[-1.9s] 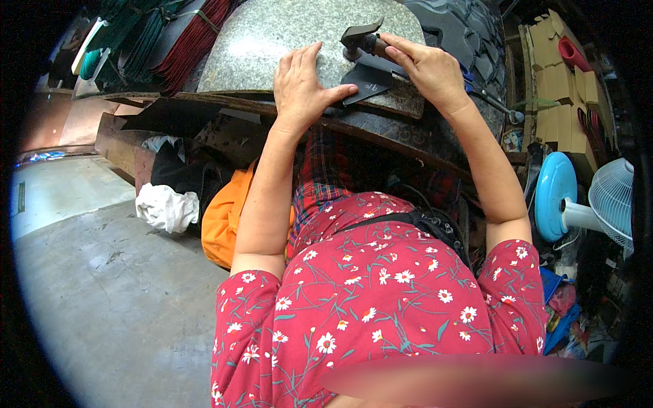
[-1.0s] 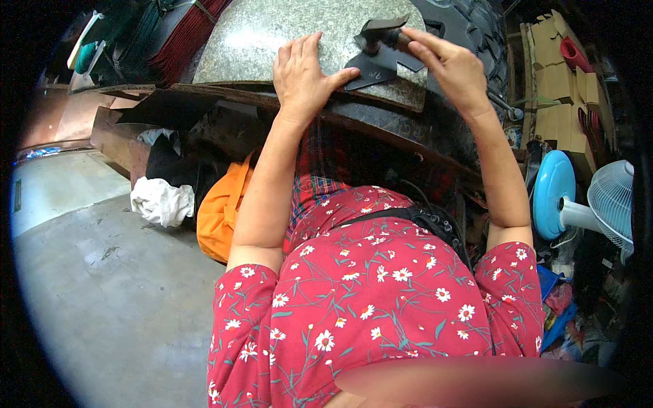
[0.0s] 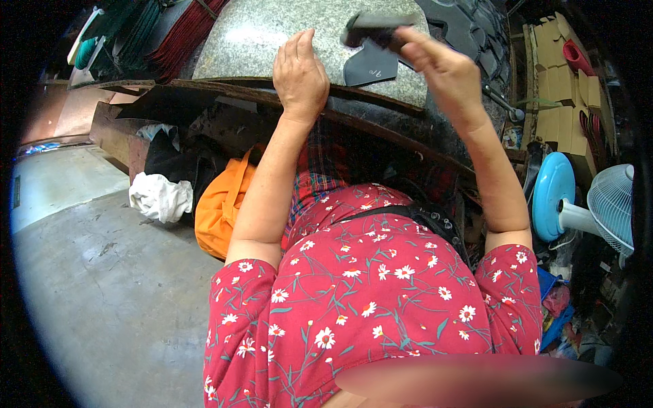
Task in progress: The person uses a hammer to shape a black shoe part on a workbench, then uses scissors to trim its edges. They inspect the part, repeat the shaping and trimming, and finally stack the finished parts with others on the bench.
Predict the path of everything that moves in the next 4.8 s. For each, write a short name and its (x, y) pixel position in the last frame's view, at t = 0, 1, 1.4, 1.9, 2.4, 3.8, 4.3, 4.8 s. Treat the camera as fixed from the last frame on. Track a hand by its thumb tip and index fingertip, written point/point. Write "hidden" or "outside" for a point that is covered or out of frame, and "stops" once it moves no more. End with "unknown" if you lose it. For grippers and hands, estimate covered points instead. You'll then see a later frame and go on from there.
hammer with wooden handle: (392, 38) (380, 54) (385, 55) (388, 51) (395, 37) (467, 40) (466, 47) (443, 61)
black leather shoe part: (380, 59) (380, 59) (380, 59) (380, 59) (380, 59) (394, 51) (371, 53) (365, 55)
left hand: (313, 51)/(310, 30) (312, 54)/(312, 33) (313, 54)/(313, 32) (315, 55)/(313, 33) (317, 56)/(314, 35) (337, 70)/(320, 44) (314, 74)/(300, 51) (318, 74)/(292, 53)
right hand: (401, 52)/(395, 30) (387, 63)/(381, 42) (390, 61)/(385, 44) (395, 57)/(391, 39) (405, 45)/(401, 27) (470, 46)/(469, 34) (471, 56)/(470, 44) (446, 63)/(443, 52)

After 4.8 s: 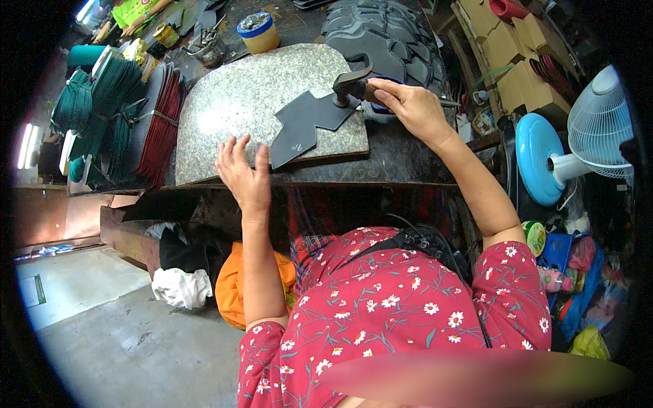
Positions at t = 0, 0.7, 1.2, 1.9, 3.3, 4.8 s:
hammer with wooden handle: (368, 93) (314, 50) (324, 50) stops
small stack of black shoe parts: hidden hidden hidden (368, 16) (368, 16) (316, 101)
left hand: (275, 148)/(248, 137) (305, 151)/(273, 137) (297, 140)/(280, 124) (272, 131)/(268, 128) (334, 125)/(331, 119) (323, 117)/(285, 83)
right hand: (374, 92)/(370, 81) (317, 55)/(306, 44) (317, 101)/(305, 91) (321, 75)/(312, 70) (393, 27)/(407, 5) (329, 108)/(312, 74)

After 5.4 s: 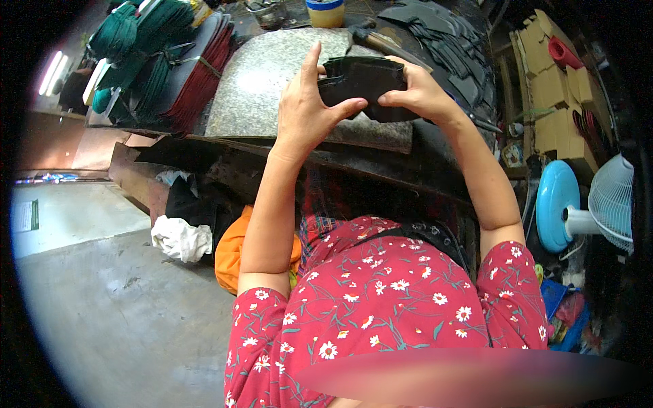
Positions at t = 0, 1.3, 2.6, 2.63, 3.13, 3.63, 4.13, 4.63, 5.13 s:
thick stack of black shoe parts: (434, 29) (434, 29) (429, 23) (425, 24) (396, 19) (409, 23) (432, 40) (362, 70) (351, 68)
left hand: (361, 106)/(313, 47) (339, 98)/(321, 79) (326, 93)/(313, 77) (326, 92)/(313, 77) (327, 91)/(312, 77) (326, 92)/(312, 77) (326, 90)/(310, 77) (307, 81)/(305, 71) (273, 69)/(290, 58)
right hand: (380, 102)/(369, 70) outside (438, 32)/(459, 16) (436, 33)/(455, 15) (405, 27)/(420, 5) (434, 38)/outside (437, 25)/outside (392, 77)/(382, 40) (392, 73)/(378, 27)

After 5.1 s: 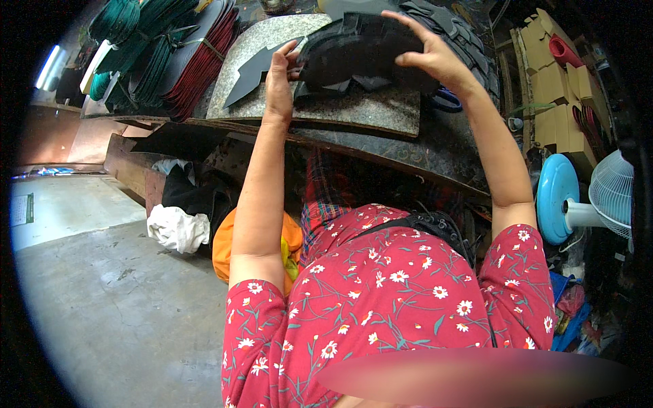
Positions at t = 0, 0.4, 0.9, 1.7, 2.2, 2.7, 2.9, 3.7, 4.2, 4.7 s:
thick stack of black shoe parts: (359, 51) (368, 39) (376, 56) (379, 70) (402, 56) (381, 65) (370, 66) (360, 63) (369, 71) (369, 64)
black leather shoe part: hidden hidden (356, 17) (332, 23) (297, 12) hidden hidden hidden hidden hidden
left hand: (280, 51)/(296, 41) (322, 55)/(280, 16) (372, 82)/(334, 18) (331, 41)/(333, 27) (297, 45)/(299, 27) (343, 81)/(336, 79) (330, 74)/(301, 47) (353, 91)/(293, 34) (359, 97)/(328, 43) (361, 83)/(311, 38)
right hand: (400, 57)/(387, 12) (404, 64)/(391, 6) (396, 76)/(399, 16) (394, 82)/(403, 57) (441, 52)/(429, 44) (400, 67)/(418, 58) (387, 76)/(407, 51) (385, 75)/outside (395, 98)/(384, 31) (400, 86)/(390, 23)

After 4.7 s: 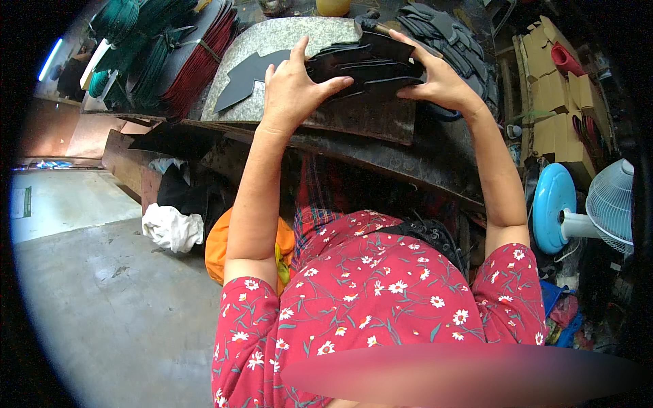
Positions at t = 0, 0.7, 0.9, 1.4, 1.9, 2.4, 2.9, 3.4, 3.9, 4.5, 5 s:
thick stack of black shoe parts: (363, 69) (372, 74) (376, 72) (357, 72) (384, 76) stops
black leather shoe part: (248, 74) (248, 74) (248, 74) (261, 69) (238, 77) (353, 45) (375, 59) (375, 59) (375, 59) (375, 59) hidden
stack of black shoe parts: (445, 37) (445, 37) (445, 37) (445, 37) (445, 37) (445, 37) (445, 37) (414, 28) (409, 19) (440, 9) (359, 60)
left hand: (355, 88)/(307, 41) (381, 113)/(348, 31) (381, 97)/(330, 27) (255, 86)/(237, 83) (225, 75)/(222, 81) (340, 89)/(338, 86) (353, 102)/(349, 71) (354, 101)/(349, 70) (355, 100)/(349, 69) (357, 102)/(348, 67) (345, 70)/(311, 40)
right hand: (395, 92)/(387, 28) (379, 113)/(383, 31) (384, 105)/(385, 28) (378, 68)/(393, 17) (378, 102)/(363, 76) (372, 47)/(375, 21) (452, 18)/(470, 18) (423, 33)/(430, 15) (413, 17)/(432, 16) (431, 11)/outside (384, 56)/(365, 4)

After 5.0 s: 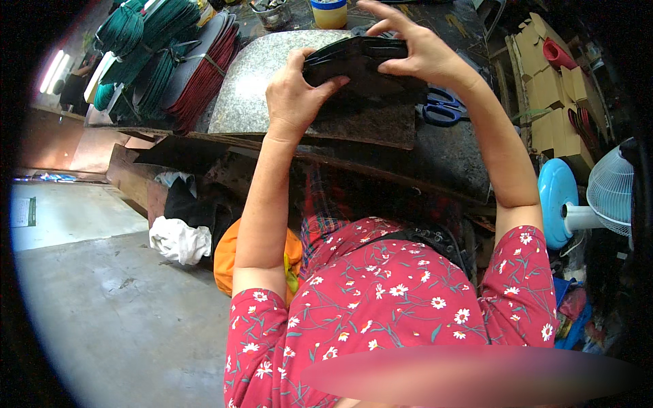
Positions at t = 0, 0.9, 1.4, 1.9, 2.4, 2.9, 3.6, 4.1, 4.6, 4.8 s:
stack of black shoe parts: (359, 69) (369, 102) (370, 80) (381, 89) stops
loose bunch of black shoe parts: hidden (453, 67) (453, 67) (453, 67) (444, 46) (466, 44) (371, 67) (360, 68) (339, 97) (349, 101)
left hand: (347, 80)/(312, 53) (377, 116)/(332, 64) (373, 99)/(359, 66) (373, 109)/(357, 79) (372, 110)/(357, 78) (371, 109)/(357, 79) (359, 99)/(347, 75) (329, 118)/(305, 91) (291, 113)/(255, 109) (291, 116)/(270, 112)
right hand: (382, 65)/(361, 15) (382, 113)/(374, 75) (373, 87)/(379, 50) (446, 52)/(464, 45) (436, 45)/(443, 31) (448, 53)/(447, 29) (387, 52)/(381, 31) (386, 54)/(379, 30) (394, 91)/(376, 55) (403, 93)/(399, 44)

